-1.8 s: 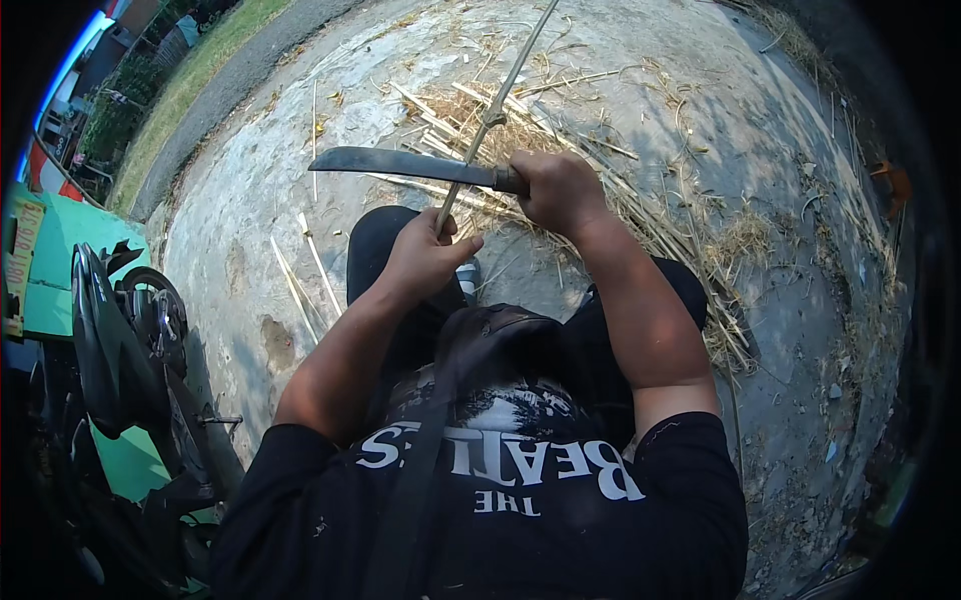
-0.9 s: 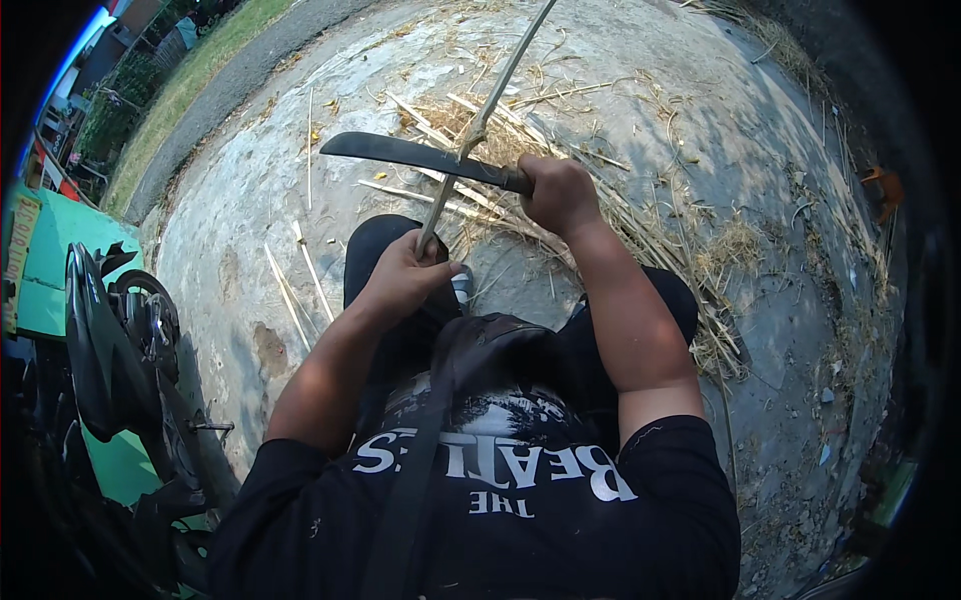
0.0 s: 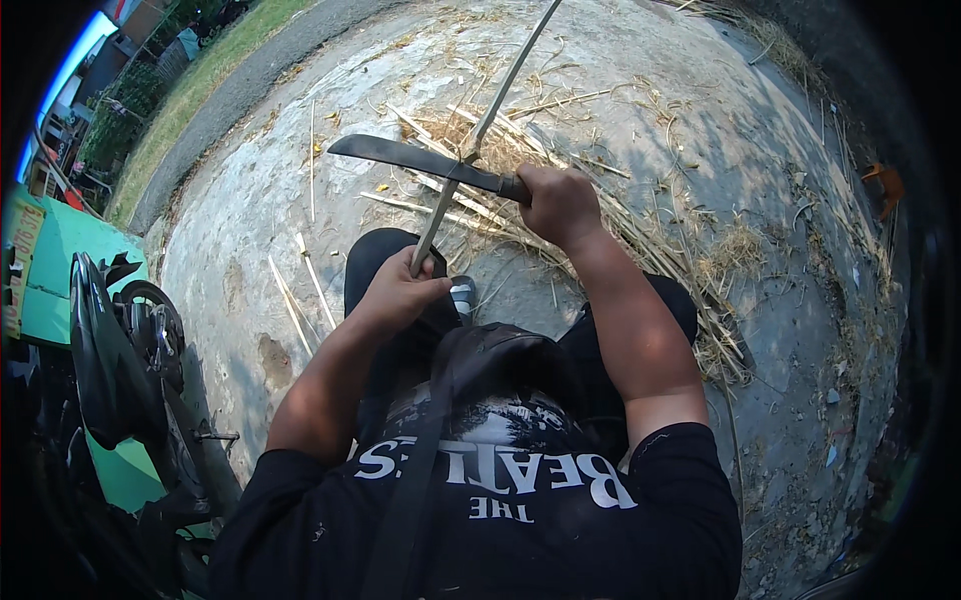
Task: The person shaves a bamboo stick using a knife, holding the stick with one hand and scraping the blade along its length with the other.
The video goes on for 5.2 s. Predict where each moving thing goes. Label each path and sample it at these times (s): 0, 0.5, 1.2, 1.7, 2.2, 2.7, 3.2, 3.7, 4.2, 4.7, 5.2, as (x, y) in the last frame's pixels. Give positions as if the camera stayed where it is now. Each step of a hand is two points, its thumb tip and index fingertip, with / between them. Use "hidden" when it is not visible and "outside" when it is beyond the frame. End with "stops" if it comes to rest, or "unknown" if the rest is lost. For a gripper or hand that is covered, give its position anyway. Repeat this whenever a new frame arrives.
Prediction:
machete knife with wooden handle: (435, 163) (429, 158) (430, 150) (470, 88) (441, 121) (424, 182) (435, 163) outside hidden hidden (474, 227)
long thin bamboo strip: (502, 94) (500, 98) (516, 93) (449, 89) (471, 161) (463, 253) (461, 229) (614, 20) outside (524, 45) (426, 273)
left hand: (454, 284)/(430, 272) (438, 282)/(415, 281) (414, 281)/(406, 274) (377, 307)/(364, 291) (334, 307)/(324, 284) (307, 305)/(308, 269) (296, 265)/(304, 208) (327, 204)/(280, 153) (573, 150)/(537, 87) (339, 211)/(335, 202) (340, 371)/(326, 395)
right hand: (523, 190)/(528, 189) (526, 187)/(525, 182) (515, 196)/(519, 185) (527, 179)/(536, 166) (498, 192)/(510, 174) (490, 241)/(496, 226) (500, 239)/(503, 220) (607, 24)/(620, 10) unknown

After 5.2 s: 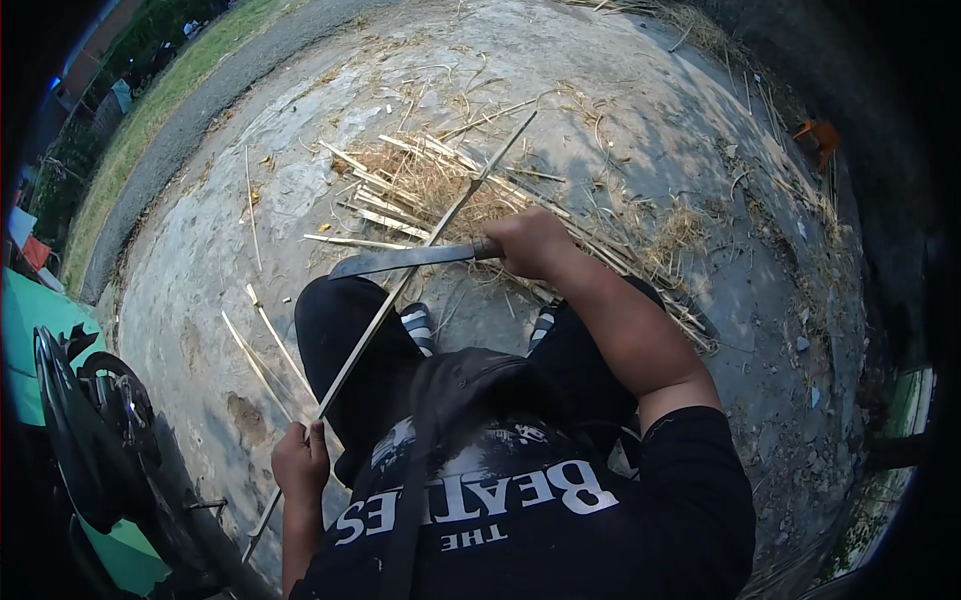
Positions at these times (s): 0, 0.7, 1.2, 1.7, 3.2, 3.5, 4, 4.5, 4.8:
machete knife with wooden handle: (425, 256) (454, 182) (443, 174) (414, 230) (452, 165) (410, 225) (423, 215) (461, 162) (475, 165)
left hand: (318, 420)/(309, 447) (323, 416)/(309, 437) (327, 416)/(308, 429) (336, 404)/(317, 420) (341, 399)/(324, 417) stops
right hand: (505, 249)/(498, 242) (525, 215)/(525, 208) (524, 203)/(523, 197) (502, 235)/(499, 227) (487, 223)/(520, 214) (474, 250)/(499, 237) (479, 244)/(511, 232) (518, 206)/(552, 201) (527, 203)/(542, 227)

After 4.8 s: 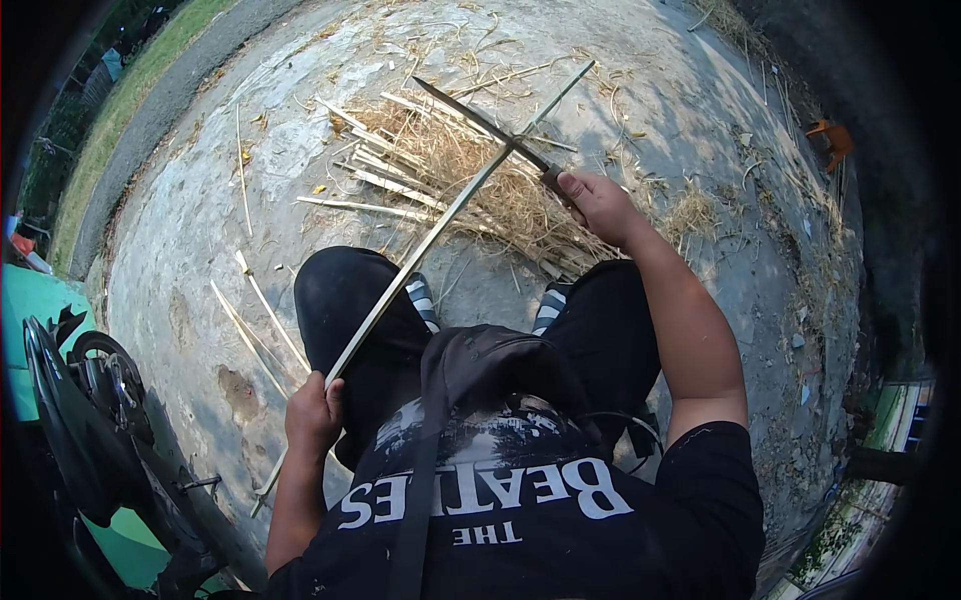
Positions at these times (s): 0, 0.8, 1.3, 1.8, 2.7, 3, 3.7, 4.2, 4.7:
machete knife with wooden handle: (497, 133) (493, 140) (498, 145) (446, 236) (442, 245) (499, 148) (505, 134) (442, 210) (608, 85)
left hand: (342, 379)/(323, 395) (339, 380)/(323, 395) (340, 376)/(323, 389) (340, 380)/(322, 391) (341, 381)/(322, 391) (340, 381)/(322, 389) (338, 381)/(322, 390) (322, 384)/(308, 392) (327, 385)/(309, 388)
right hand: (553, 179)/(565, 206) (548, 202)/(573, 210) (562, 192)/(595, 187) (529, 255)/(564, 231) (520, 263)/(553, 238) (557, 192)/(588, 187) (564, 187)/(593, 192) (508, 239)/(540, 214) (643, 149)/(649, 169)

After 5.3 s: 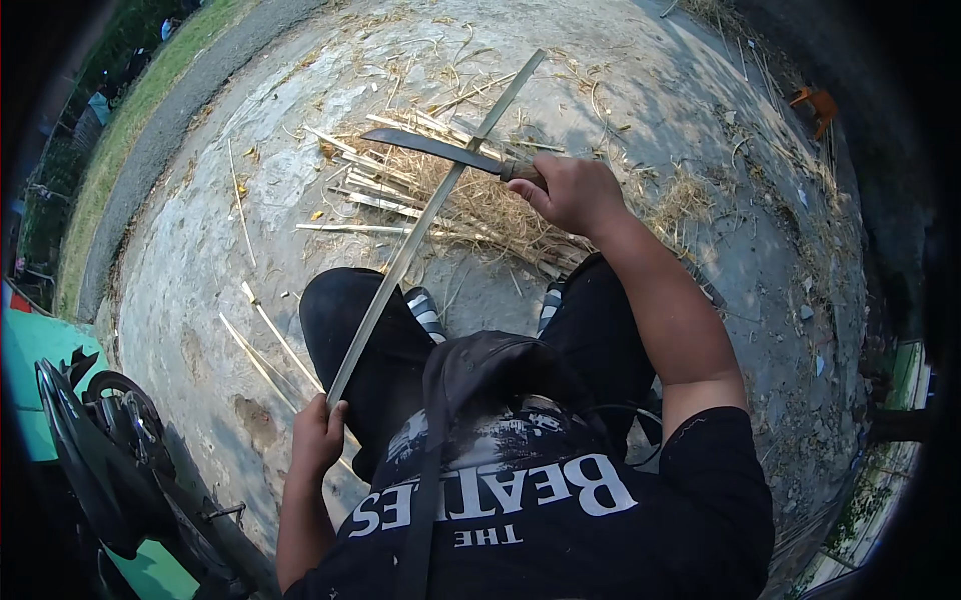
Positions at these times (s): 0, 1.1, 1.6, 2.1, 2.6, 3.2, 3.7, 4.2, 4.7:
machete knife with wooden handle: (455, 153) (411, 182) (387, 225) (398, 193) (413, 170) (399, 222) (385, 243) (378, 248) (412, 185)
right hand: (512, 186)/(546, 182) (471, 214)/(502, 203) (456, 237)/(488, 223) (465, 223)/(492, 210) (468, 208)/(499, 202) (464, 246)/(494, 229) (449, 258)/(477, 237) (445, 266)/(475, 241) (470, 218)/(502, 206)

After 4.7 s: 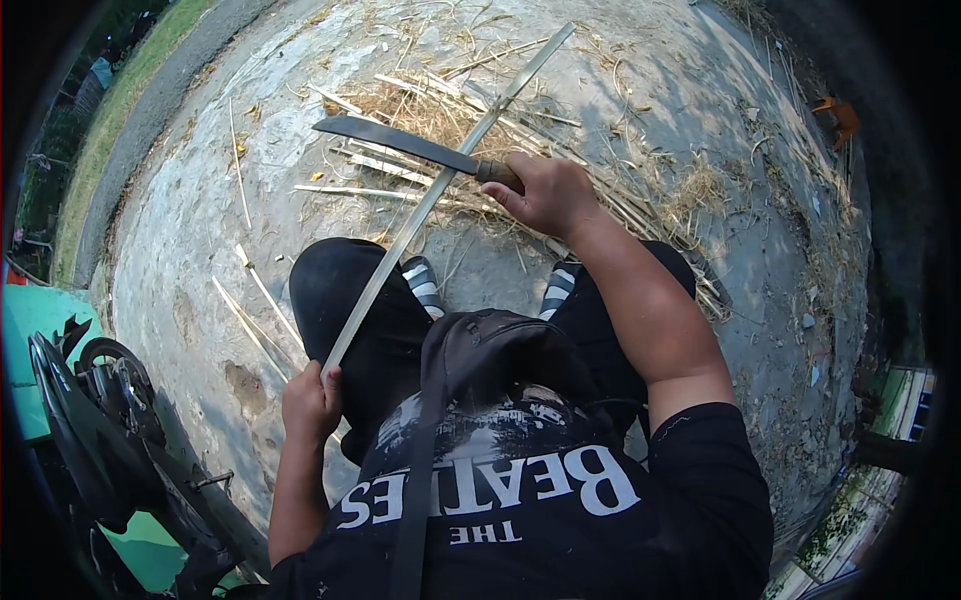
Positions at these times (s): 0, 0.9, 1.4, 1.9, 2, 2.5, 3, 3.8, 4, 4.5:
machete knife with wooden handle: (422, 148) (480, 103) (454, 125) (482, 110) (446, 142) (488, 97) (487, 103) (452, 123) (420, 213) (463, 127)
left hand: (338, 366)/(321, 385) (335, 363)/(316, 383) (336, 372)/(314, 388) (336, 367)/(315, 384) (337, 369)/(316, 386) (340, 366)/(317, 383) (339, 367)/(317, 382) (339, 368)/(319, 382) (325, 384)/(309, 394) (337, 374)/(320, 386)
right hand: (484, 189)/(518, 179) (526, 155)/(556, 158) (507, 162)/(538, 164) (527, 161)/(554, 165) (502, 184)/(538, 180) (528, 148)/(558, 157) (536, 147)/(562, 146) (505, 172)/(535, 174) (491, 216)/(525, 194) (520, 176)/(548, 178)

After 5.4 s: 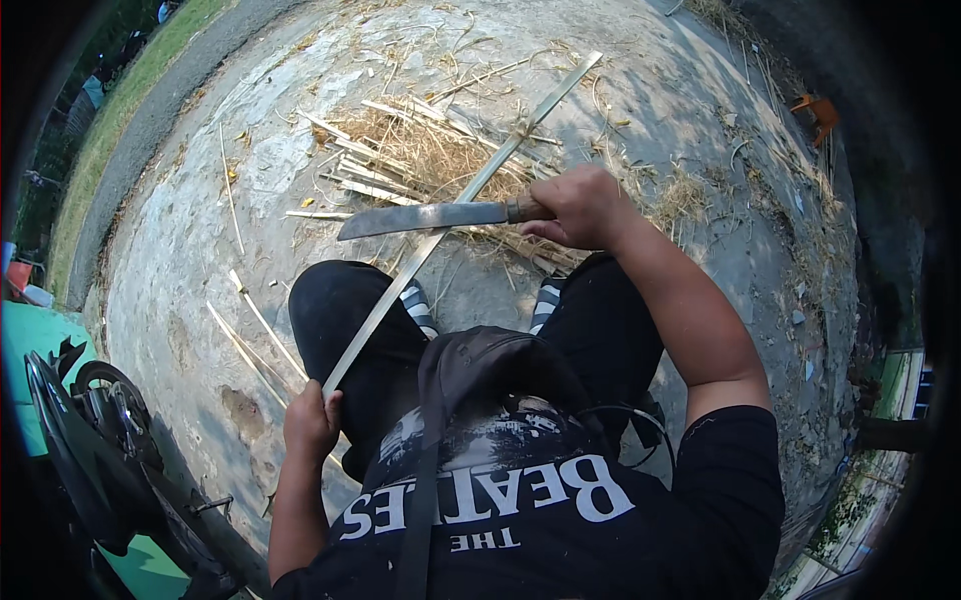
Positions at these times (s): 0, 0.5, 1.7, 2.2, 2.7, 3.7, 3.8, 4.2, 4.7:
machete knife with wooden handle: (446, 214) (455, 163) (528, 125) (492, 169) (482, 183) (544, 125) (525, 139) (558, 142) (577, 132)
long thin bamboo strip: (407, 271) (406, 269) (423, 271) (425, 269) (428, 265) (432, 267) (431, 265) (436, 272) (441, 270)
left hand: (340, 390)/(319, 401) (341, 386)/(321, 400) (343, 386)/(320, 398) (351, 392)/(320, 398) (351, 387)/(320, 396) (338, 386)/(317, 398) (339, 388)/(317, 397) (361, 402)/(316, 395) (364, 399)/(321, 394)
right hand: (523, 231)/(551, 206) (522, 199)/(555, 200) (570, 176)/(595, 184) (561, 207)/(591, 190) (562, 212)/(594, 200) (593, 180)/(620, 179) (584, 195)/(612, 188) (603, 183)/(630, 182) (621, 182)/(645, 183)

